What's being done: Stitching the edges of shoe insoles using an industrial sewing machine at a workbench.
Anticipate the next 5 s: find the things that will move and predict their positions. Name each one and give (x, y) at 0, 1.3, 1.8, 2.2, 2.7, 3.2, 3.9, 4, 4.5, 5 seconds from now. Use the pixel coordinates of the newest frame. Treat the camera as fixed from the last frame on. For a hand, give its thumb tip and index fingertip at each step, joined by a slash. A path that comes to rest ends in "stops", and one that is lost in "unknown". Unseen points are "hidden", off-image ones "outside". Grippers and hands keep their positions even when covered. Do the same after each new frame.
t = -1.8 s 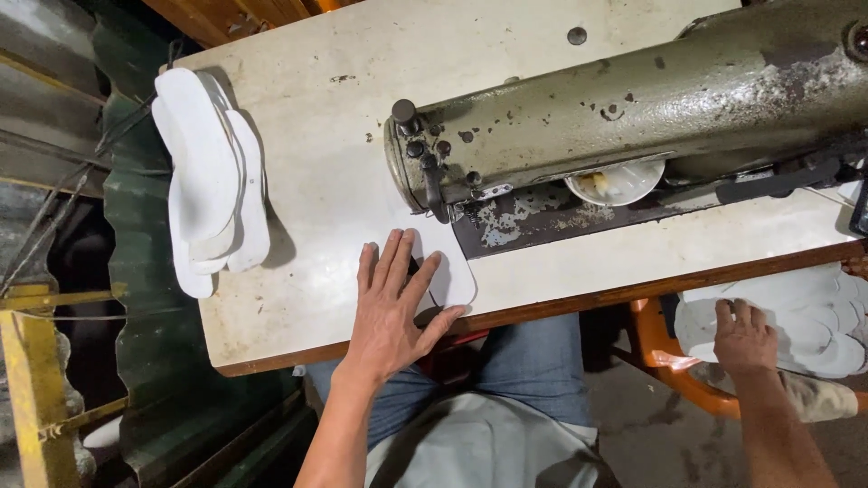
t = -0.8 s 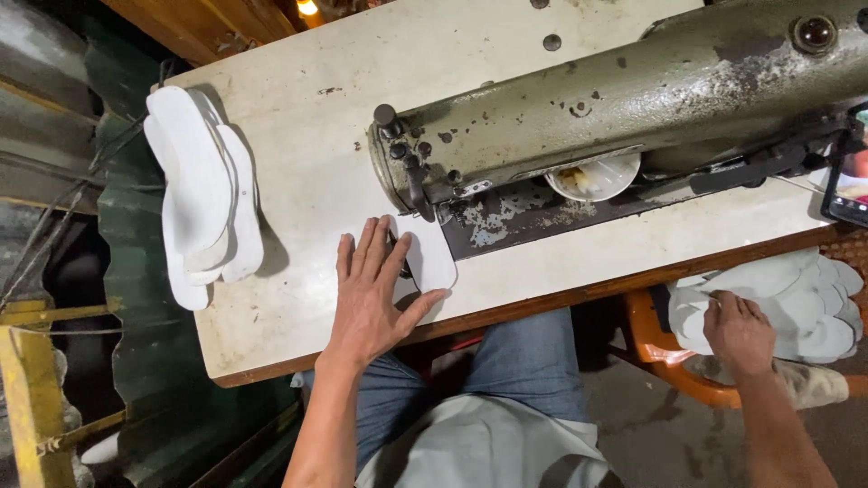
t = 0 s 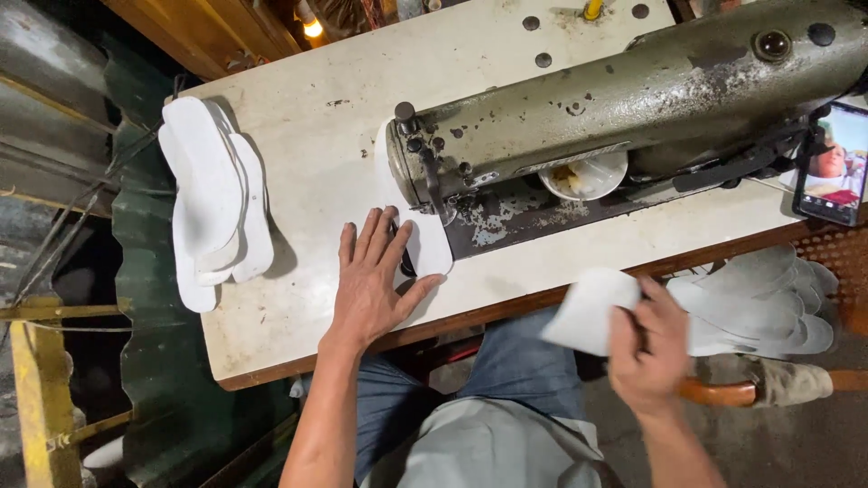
white shoe insole: (412, 218) (396, 190) (394, 183) (392, 178) (391, 175) (389, 167) (390, 162) (389, 161) (390, 158) (410, 114)
white shoe insole: (599, 312) (474, 353) (476, 347) (476, 342) (474, 341) (474, 339) (463, 331) stops
left hand: (438, 279)/(410, 220) (437, 270)/(415, 222) (436, 262)/(415, 218) (437, 259)/(416, 215) (435, 254)/(416, 215) (436, 249)/(412, 208) stops
right hand: (620, 310)/(620, 316) (482, 317)/(465, 309) (480, 315)/(464, 304) (479, 310)/(462, 303) (480, 302)/(462, 301) (480, 302)/(462, 301) (476, 292)/(451, 294) (475, 293)/(449, 294) (471, 287)/(439, 288) (650, 235)/(634, 249)

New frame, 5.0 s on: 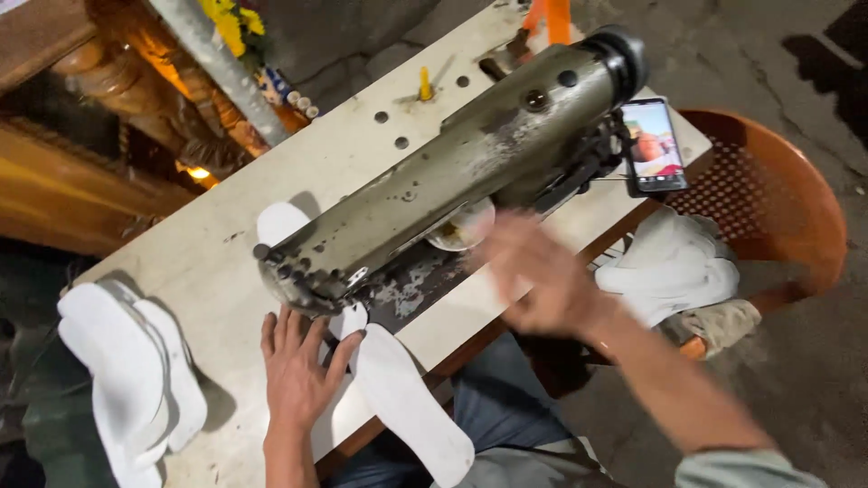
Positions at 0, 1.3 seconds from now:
white shoe insole: (292, 233) (272, 232)
right hand: (506, 275)/(501, 290) (483, 341)/(450, 332)

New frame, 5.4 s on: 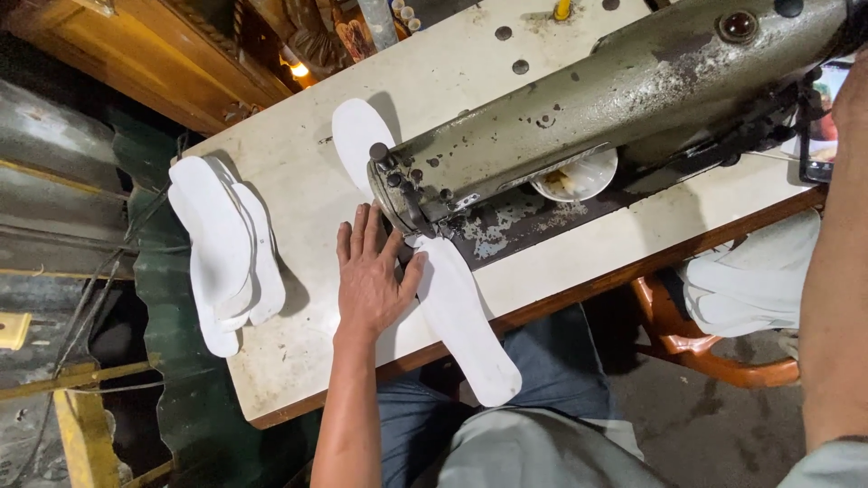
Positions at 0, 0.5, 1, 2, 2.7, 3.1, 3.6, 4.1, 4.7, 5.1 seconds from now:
white shoe insole: (366, 165) (366, 163) (367, 163) (374, 164) (373, 165) (372, 165) (373, 162) (365, 158) (349, 168) (365, 233)
white shoe insole: (461, 320) (462, 319) (464, 320) (462, 304) (458, 316) (458, 318) (462, 317) (453, 305) (449, 278) (443, 269)
left hand: (426, 255)/(405, 234) (426, 254)/(405, 233) (421, 254)/(404, 230) (431, 255)/(410, 230) (424, 252)/(409, 222) (428, 251)/(410, 226) (429, 249)/(411, 226) (418, 242)/(406, 211) (417, 237)/(390, 213) (376, 302)/(384, 271)

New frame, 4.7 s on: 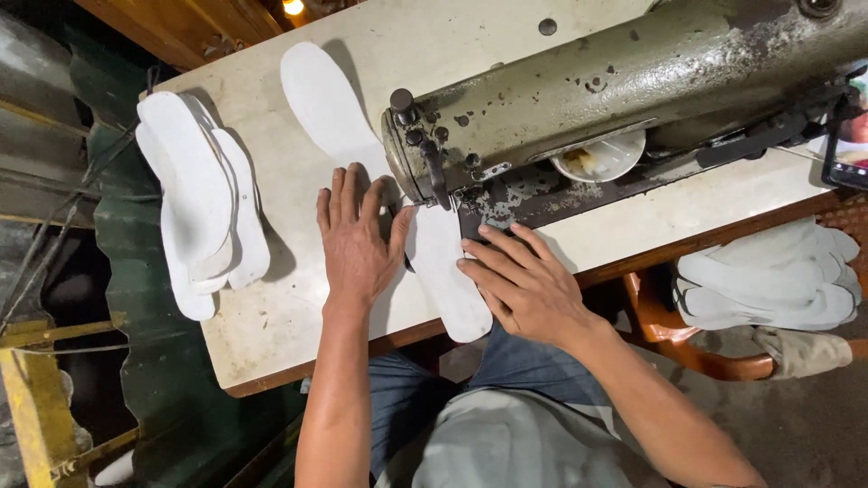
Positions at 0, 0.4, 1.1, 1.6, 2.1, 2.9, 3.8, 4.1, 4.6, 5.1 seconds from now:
white shoe insole: (340, 126) (354, 201) (192, 215) stops
white shoe insole: (443, 258) (440, 248) (432, 244) (432, 236) (429, 229) (424, 218) (417, 171) (407, 159) (353, 176) (362, 233)
left hand: (412, 210)/(383, 181) (363, 278)/(374, 245) (420, 316)/(394, 265) (465, 322)/(437, 268) (459, 302)/(431, 258) (456, 273)/(425, 234) (434, 240)/(400, 192) (431, 237)/(407, 186) (436, 246)/(404, 213) (432, 264)/(392, 226)
right hand: (480, 284)/(456, 265) (475, 278)/(450, 258) (470, 278)/(450, 254) (469, 280)/(446, 260) (470, 281)/(449, 263) (464, 275)/(453, 247) (459, 264)/(450, 231) stops

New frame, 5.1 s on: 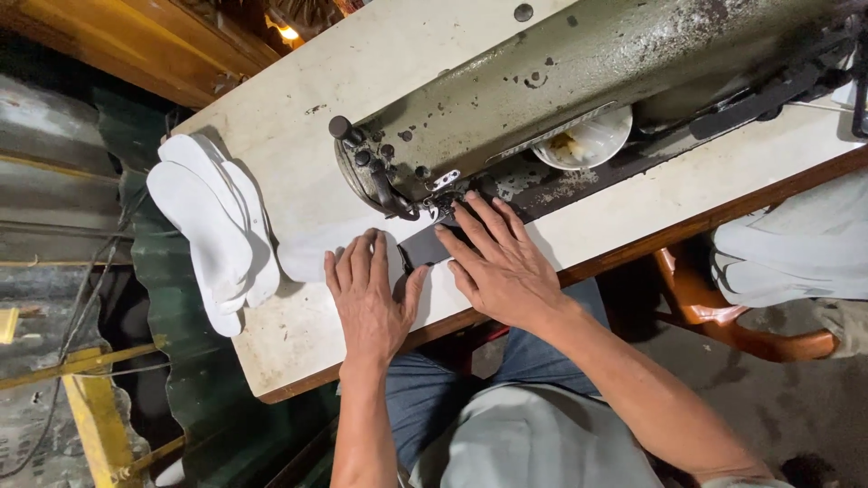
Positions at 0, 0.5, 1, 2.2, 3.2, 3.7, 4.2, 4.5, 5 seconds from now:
white shoe insole: (355, 244) (379, 272) (413, 284) (421, 271) (422, 256) (421, 249) (419, 242) (418, 238) (414, 235)
left hand: (426, 267)/(384, 235) (417, 309)/(372, 278) (425, 357)/(408, 336) (440, 354)/(424, 330) (443, 336)/(426, 317) (444, 328)/(425, 303) (441, 322)/(423, 294) (441, 319)/(422, 291) (436, 315)/(417, 285)

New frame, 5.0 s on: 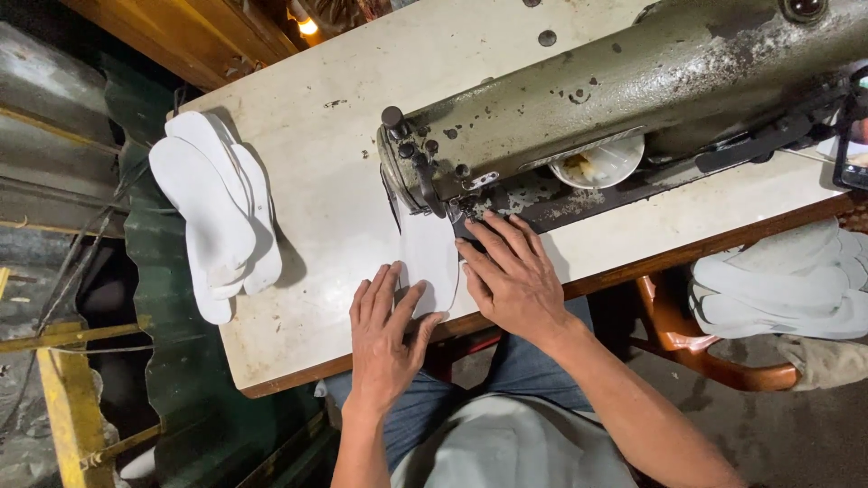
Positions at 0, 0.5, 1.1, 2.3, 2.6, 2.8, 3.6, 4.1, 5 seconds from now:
white shoe insole: (426, 236) (424, 230) (421, 227) (418, 222) (418, 220) (418, 217) (407, 207) (400, 196) (384, 177)
left hand: (440, 316)/(424, 285) (435, 309)/(420, 276) (434, 298)/(417, 259) (438, 286)/(414, 240) (440, 283)/(411, 236) (445, 281)/(411, 224) (441, 270)/(406, 211) (447, 267)/(406, 202) (442, 256)/(408, 203)

